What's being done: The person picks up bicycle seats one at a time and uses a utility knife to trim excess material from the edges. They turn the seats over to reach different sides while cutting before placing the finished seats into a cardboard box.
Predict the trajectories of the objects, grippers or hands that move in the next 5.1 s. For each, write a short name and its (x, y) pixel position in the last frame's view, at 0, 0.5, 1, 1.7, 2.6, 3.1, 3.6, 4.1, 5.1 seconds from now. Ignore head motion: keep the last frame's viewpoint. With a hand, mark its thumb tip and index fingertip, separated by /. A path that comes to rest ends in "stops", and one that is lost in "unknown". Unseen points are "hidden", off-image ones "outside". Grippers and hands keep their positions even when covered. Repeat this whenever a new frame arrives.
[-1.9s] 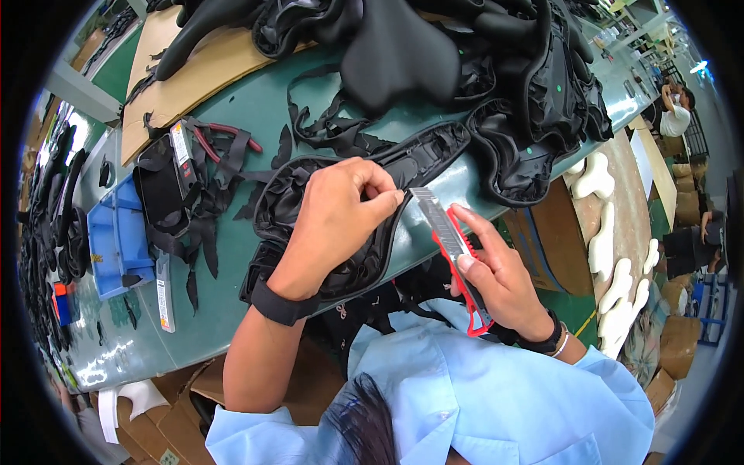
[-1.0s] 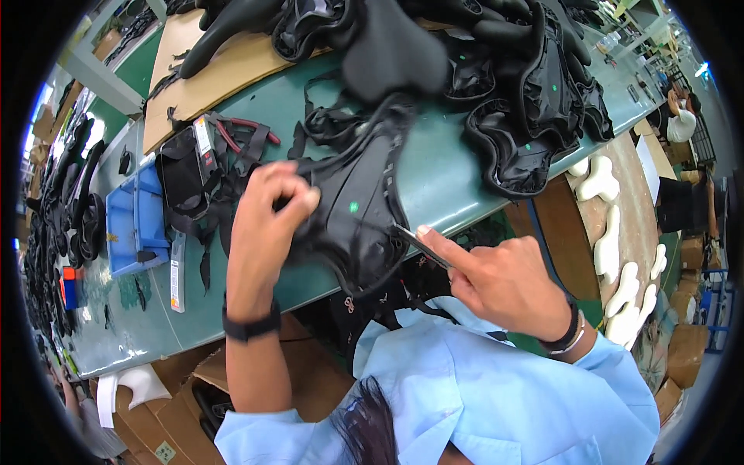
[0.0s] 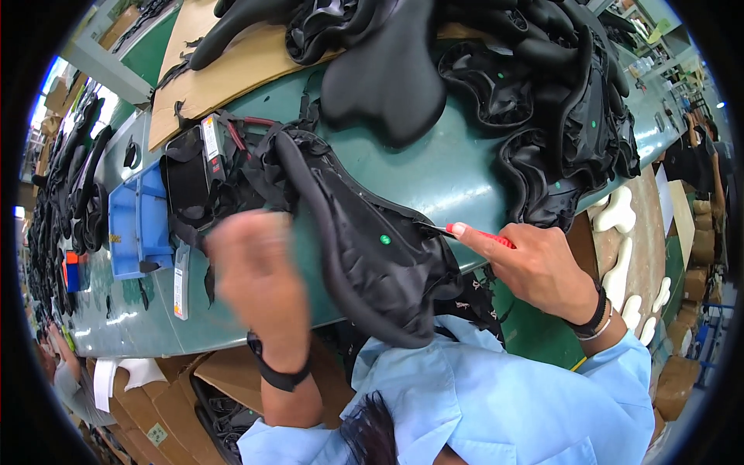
red utility knife: (477, 237) (471, 245) (472, 264) (416, 230) (454, 249) (462, 271) (437, 256) (438, 309) (379, 170)
black bicycle seat: (372, 244) (352, 257) (354, 262) (341, 294) (367, 282) (357, 285) (331, 300) (344, 321) (383, 275)
left hand: (251, 238)/(245, 227) (336, 253)/(320, 222) (331, 262)/(316, 231) (344, 309)/(299, 276) (412, 237)/(397, 252) (377, 243)/(340, 187) (318, 300)/(307, 280) (340, 323)/(315, 301) (408, 308)/(404, 306)
right hand: (501, 256)/(457, 225) (493, 260)/(457, 238) (493, 290)/(456, 256) (420, 267)/(425, 198) (488, 273)/(458, 236) (471, 293)/(456, 247) (462, 276)/(440, 245) (449, 338)/(442, 287) (384, 222)/(371, 174)

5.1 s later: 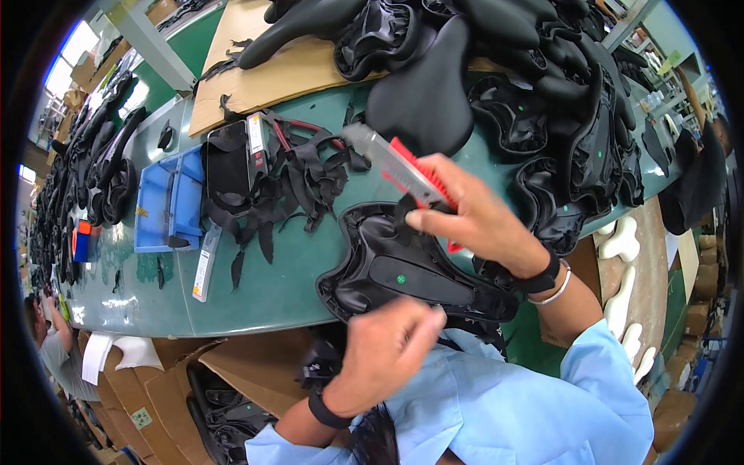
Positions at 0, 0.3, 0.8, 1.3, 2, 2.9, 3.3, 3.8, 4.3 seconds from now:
red utility knife: (413, 180) (446, 214) (455, 267) (443, 245) (552, 192) (484, 235) (525, 239) (487, 248) (446, 254)
black bicycle seat: (405, 277) (403, 276) (397, 279) (398, 274) (192, 436) hidden hidden hidden hidden
black bicycle seat: (424, 95) (424, 95) (424, 95) (424, 95) (424, 95) (434, 78) (381, 244) (385, 259) (384, 255)
left hand: (426, 308)/(421, 307) (389, 240)/(385, 233) (331, 214)/(336, 252) (317, 220)/(325, 252) (173, 380)/(158, 340) (392, 135)/(397, 94) (300, 213)/(303, 213) (417, 249)/(400, 249) (407, 253)/(404, 256)
right hand: (414, 225)/(405, 184) (457, 238)/(440, 188) (475, 290)/(459, 246) (465, 269)/(442, 229) (557, 197)/(551, 164) (481, 245)/(478, 219) (513, 257)/(515, 237) (489, 266)/(491, 236) (470, 272)/(445, 237)

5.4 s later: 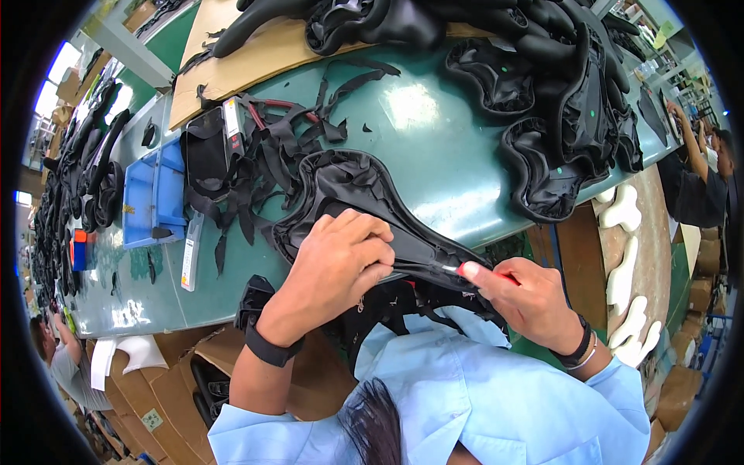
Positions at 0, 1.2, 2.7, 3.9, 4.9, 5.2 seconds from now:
red utility knife: (488, 276) (468, 250) (445, 189) (449, 209) (462, 224) (467, 242)
black bicycle seat: (366, 227) (393, 194) (385, 213) (366, 252) (373, 255) (343, 274)
left hand: (383, 268)/(382, 260) (420, 203)/(414, 195) (388, 183)/(378, 183) (400, 214)/(388, 225) (372, 258)/(346, 208) (332, 272)/(314, 248)
right hand: (490, 287)/(469, 261) (480, 257)/(480, 211) (461, 204)/(442, 165) (482, 222)/(444, 193) (479, 248)/(467, 202) (485, 257)/(475, 219)

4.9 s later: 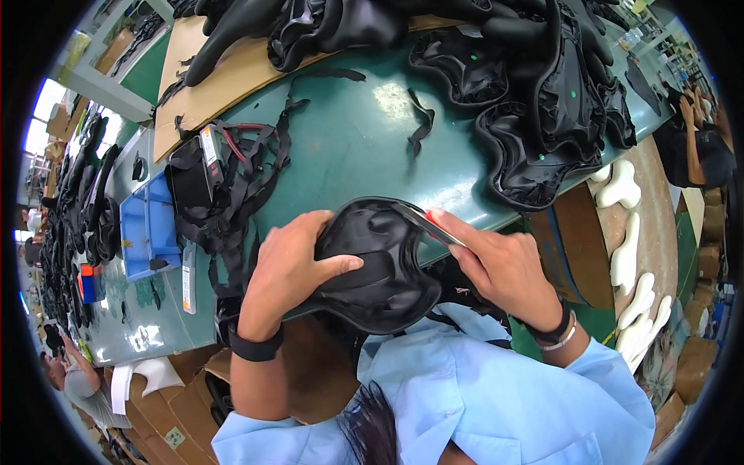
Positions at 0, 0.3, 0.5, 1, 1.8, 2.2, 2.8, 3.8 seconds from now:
red utility knife: (439, 229) (444, 248) (427, 241) (446, 308) (367, 143) (382, 186) (426, 272) (510, 213)
black bicycle seat: (355, 267) (327, 288) (330, 286) (337, 307) (348, 250) (355, 251) (348, 250) hidden
left hand: (355, 269)/(327, 223) (317, 287)/(300, 264) (321, 289)/(301, 267) (339, 312)/(303, 290) (399, 281)/(406, 293) (327, 188)/(324, 205) (225, 194)/(240, 204) (367, 278)/(363, 268)
right hand: (460, 250)/(441, 207) (467, 259)/(449, 225) (456, 262)/(426, 230) (461, 324)/(452, 275) (366, 197)/(361, 158) (408, 201)/(373, 153) (445, 298)/(429, 243) (488, 233)/(494, 212)

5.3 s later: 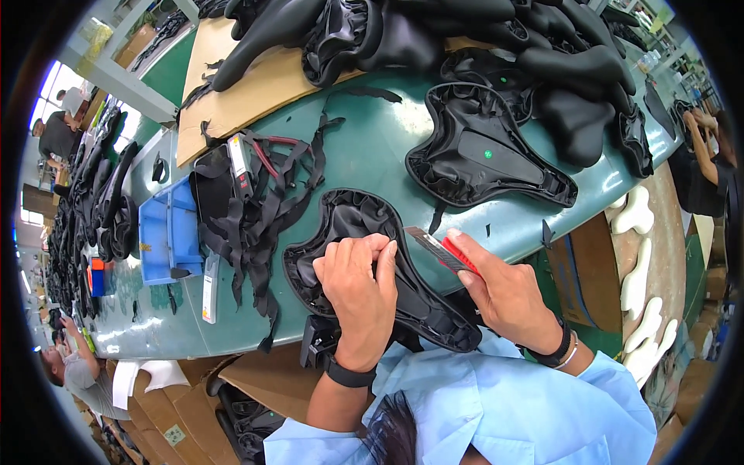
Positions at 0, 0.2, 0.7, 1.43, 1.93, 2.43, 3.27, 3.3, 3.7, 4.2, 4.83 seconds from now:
red utility knife: (451, 256) (417, 246) (443, 275) (488, 302) (449, 321) (491, 314) (432, 327) (432, 328) (427, 325) (427, 295) (462, 277)
black bicycle seat: (372, 273) (368, 269) (364, 268) (372, 267) (367, 264) (370, 266) (381, 255) (380, 256) (371, 251) (365, 297) (354, 281)
left hand: (399, 249)/(384, 246) (388, 243)/(383, 248) (383, 235)/(381, 243) (379, 276)/(379, 258) (376, 294)/(370, 288) (379, 293)/(370, 289) (413, 258)/(401, 253) (414, 257)/(403, 253) (340, 200)/(334, 189) (336, 290)/(328, 285) (339, 232)/(328, 220)
right hand: (462, 275)/(458, 226) (449, 276)/(425, 229) (465, 297)/(445, 251) (500, 322)/(486, 282) (472, 334)/(424, 320) (520, 331)/(465, 312) (435, 333)/(444, 278) (434, 337)/(443, 281) (429, 348)/(435, 304) (428, 302)/(421, 262) (481, 294)/(433, 276)

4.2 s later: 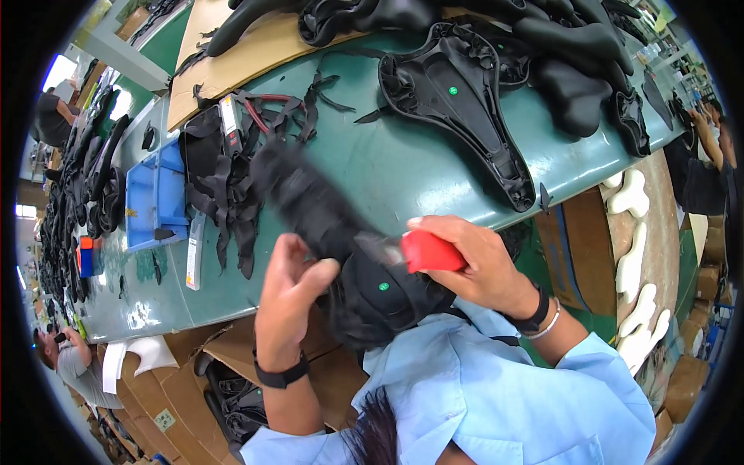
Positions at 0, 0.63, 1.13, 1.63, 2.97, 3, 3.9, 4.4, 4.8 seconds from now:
red utility knife: (421, 251) (457, 236) (392, 223) (384, 184) (451, 240) (454, 242) (457, 266) (444, 212) (441, 232)
black bicycle seat: (355, 256) (342, 237) (341, 251) (340, 256) (345, 260) (345, 261) (347, 255) (356, 251) (336, 279)
left hand: (323, 247)/(315, 242) (328, 183)/(317, 175) (318, 204)/(299, 197) (388, 231)/(373, 233) (393, 240)/(381, 239) (390, 239)/(378, 238) (328, 216)/(325, 224) (357, 248)/(337, 198) (326, 271)/(308, 246)
right hand: (421, 260)/(414, 214) (477, 257)/(427, 233) (427, 251)/(395, 198) (407, 213)/(383, 150) (477, 266)/(440, 227) (481, 270)/(445, 230) (478, 297)/(461, 246) (474, 239)/(453, 192) (469, 255)/(445, 215)

